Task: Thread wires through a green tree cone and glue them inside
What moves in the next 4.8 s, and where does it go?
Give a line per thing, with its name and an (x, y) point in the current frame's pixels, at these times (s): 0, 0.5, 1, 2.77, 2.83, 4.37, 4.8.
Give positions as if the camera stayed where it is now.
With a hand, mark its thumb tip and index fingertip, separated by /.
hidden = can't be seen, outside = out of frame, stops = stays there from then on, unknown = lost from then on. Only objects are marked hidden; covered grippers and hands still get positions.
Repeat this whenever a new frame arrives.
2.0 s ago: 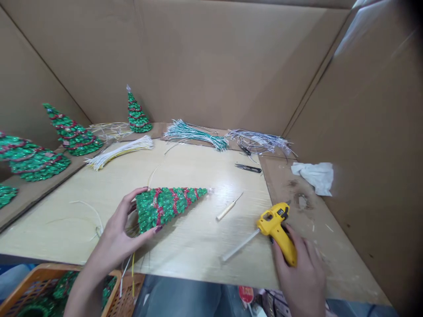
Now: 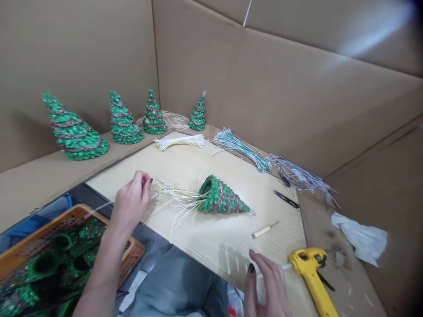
green tree cone with red garland: (221, 197) (221, 197) (221, 197) (221, 197) (221, 197) (227, 205) (227, 206)
yellow and white wire pair: hidden hidden hidden (235, 271) (236, 276) outside (293, 281)
left hand: (148, 182)/(149, 182) (202, 173)/(199, 168) (206, 167)/(204, 159) (231, 277)/(222, 283) (233, 275)/(223, 283) (220, 199)/(219, 187) (211, 188)/(216, 173)

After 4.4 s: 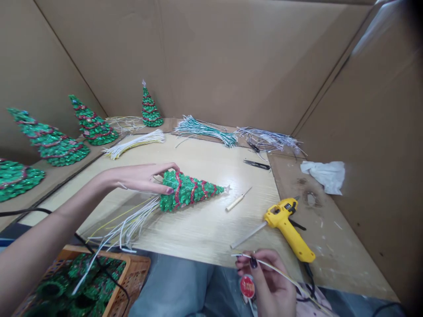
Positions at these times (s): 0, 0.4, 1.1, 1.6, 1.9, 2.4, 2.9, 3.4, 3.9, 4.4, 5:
yellow and white wire pair: (278, 272) (253, 242) (221, 218) (222, 217) (221, 227) (202, 238) (220, 225) (226, 209) (221, 204) (198, 192) (161, 199)
left hand: (175, 188)/(179, 176) (157, 179)/(166, 162) (158, 194)/(164, 194) (163, 199)/(172, 196) (166, 202)/(175, 200) (168, 202)/(177, 198) (175, 200)/(182, 197) (178, 196)/(182, 201) (177, 196)/(173, 204) (170, 198)/(170, 205) (154, 200)/(151, 211)
right hand: (253, 257)/(252, 257) (217, 226)/(216, 229) (190, 190)/(185, 193) (192, 191)/(188, 193) (196, 193)/(191, 196) (188, 199)/(179, 198) (186, 196)/(180, 199) (196, 195)/(190, 196) (194, 192)/(192, 193) (202, 189)/(197, 197) (190, 190)/(186, 195)

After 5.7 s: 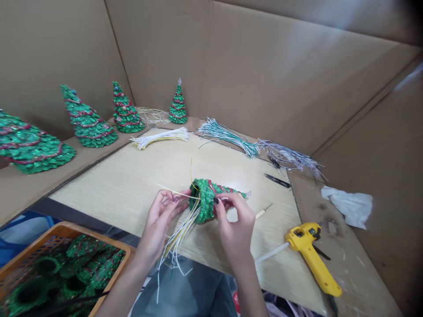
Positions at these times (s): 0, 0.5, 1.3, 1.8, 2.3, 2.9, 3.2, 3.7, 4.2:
green tree cone with red garland: (212, 199) (211, 198) (212, 203) (220, 210) stops
yellow hot glue gun: (309, 250) (309, 250) (309, 250) (309, 250) (306, 247) (345, 250) (292, 258) (263, 253) (261, 253)
yellow and white wire pair: (184, 195) (171, 198) (173, 202) (190, 232) (200, 249) (199, 254) stops
left hand: (180, 197)/(171, 202) (195, 200)/(196, 197) (204, 203)/(205, 207) (219, 218)/(223, 225) (223, 221)/(229, 223) (223, 221)/(230, 220) stops
right hand: (221, 199)/(216, 203) (219, 200)/(212, 201) (227, 203)/(223, 206) (242, 207)/(234, 210) (311, 241)/(315, 239) (338, 271)/(327, 259) (275, 270)/(279, 254) (255, 265)/(252, 255) (253, 263)/(251, 257)

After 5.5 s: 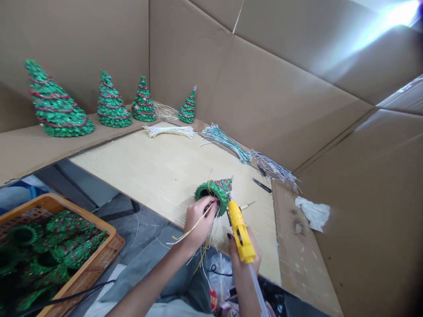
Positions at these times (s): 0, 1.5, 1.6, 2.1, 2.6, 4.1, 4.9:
yellow hot glue gun: (241, 232) (243, 228) (252, 236) (279, 234) (274, 233) stops
wooden-handled awl: (244, 207) (244, 207) (244, 207) (244, 207) (250, 205) (233, 205) (227, 177)
yellow and white wire pair: (192, 228) (192, 228) (192, 228) (191, 231) (181, 224) (179, 226) (183, 227)
left hand: (215, 202)/(220, 203) (215, 203)/(220, 204) (215, 203)/(220, 204) (212, 199)/(213, 211) (203, 195)/(204, 203) (202, 193)/(208, 195) (201, 194)/(209, 195)
right hand: (236, 235)/(233, 234) (235, 235)/(235, 234) (242, 237)/(243, 233) (276, 241)/(284, 237) (245, 210)/(243, 206) (221, 214)/(221, 198) (220, 197)/(220, 183)

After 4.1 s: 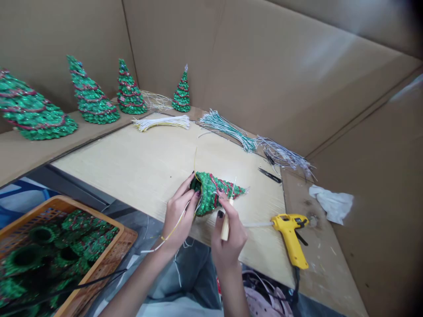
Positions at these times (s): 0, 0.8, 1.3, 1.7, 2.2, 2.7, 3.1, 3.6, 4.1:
wooden-handled awl: (227, 217) (221, 179) (215, 178) (213, 178) (210, 177) (208, 172) (205, 164) (169, 168) (185, 173)
yellow and white wire pair: (172, 232) (177, 232) (172, 228) (171, 231) (170, 230) (158, 228) (154, 230) (218, 172) (220, 166)
left hand: (197, 192)/(205, 194) (197, 193)/(207, 193) (198, 192)/(208, 186) (198, 193)/(208, 189) (198, 193)/(208, 191) (196, 191)/(204, 192) (196, 191)/(197, 206) (211, 177)/(218, 177) (212, 179)/(219, 182)
right hand: (220, 216)/(219, 199) (218, 196)/(218, 180) (216, 199)/(216, 184) (218, 198)/(215, 185) (216, 197)/(215, 185) (214, 196)/(214, 187) (241, 187)/(257, 165) (245, 185)/(235, 179) (253, 185)/(251, 183)

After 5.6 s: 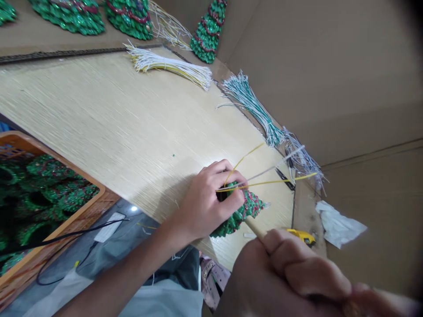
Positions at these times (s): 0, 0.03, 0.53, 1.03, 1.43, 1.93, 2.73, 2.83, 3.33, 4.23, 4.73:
green tree cone with red garland: (239, 206) (239, 206) (239, 206) (238, 207) (239, 210) (237, 218) (242, 229) (242, 235) (222, 229) (222, 237) (227, 225)
wooden-handled awl: (264, 238) (263, 239) (258, 229) (298, 250) (312, 231) (272, 267) hidden hidden hidden hidden hidden
yellow and white wire pair: (264, 179) (264, 179) (262, 174) (264, 180) (262, 187) (177, 230) (163, 237) (162, 238) (154, 236) (148, 282) (188, 219)
left hand: (242, 189)/(251, 193) (242, 188)/(251, 192) (242, 186)/(249, 190) (241, 187)/(249, 194) (245, 190)/(253, 190) (218, 207)/(232, 191) (197, 200)/(196, 230) (195, 199)/(193, 231) (203, 221)/(183, 248) (178, 270)/(179, 278) (191, 248)/(200, 242)
right hand: (312, 262)/(281, 293) (325, 272)/(286, 302) (342, 288)/(275, 301) (331, 239)/(305, 262) (312, 208)/(316, 211) (232, 239)/(248, 222) (236, 244)/(245, 233) (235, 242)/(251, 219) (227, 213)/(230, 191) (231, 217)/(230, 191) (299, 262)/(287, 228)

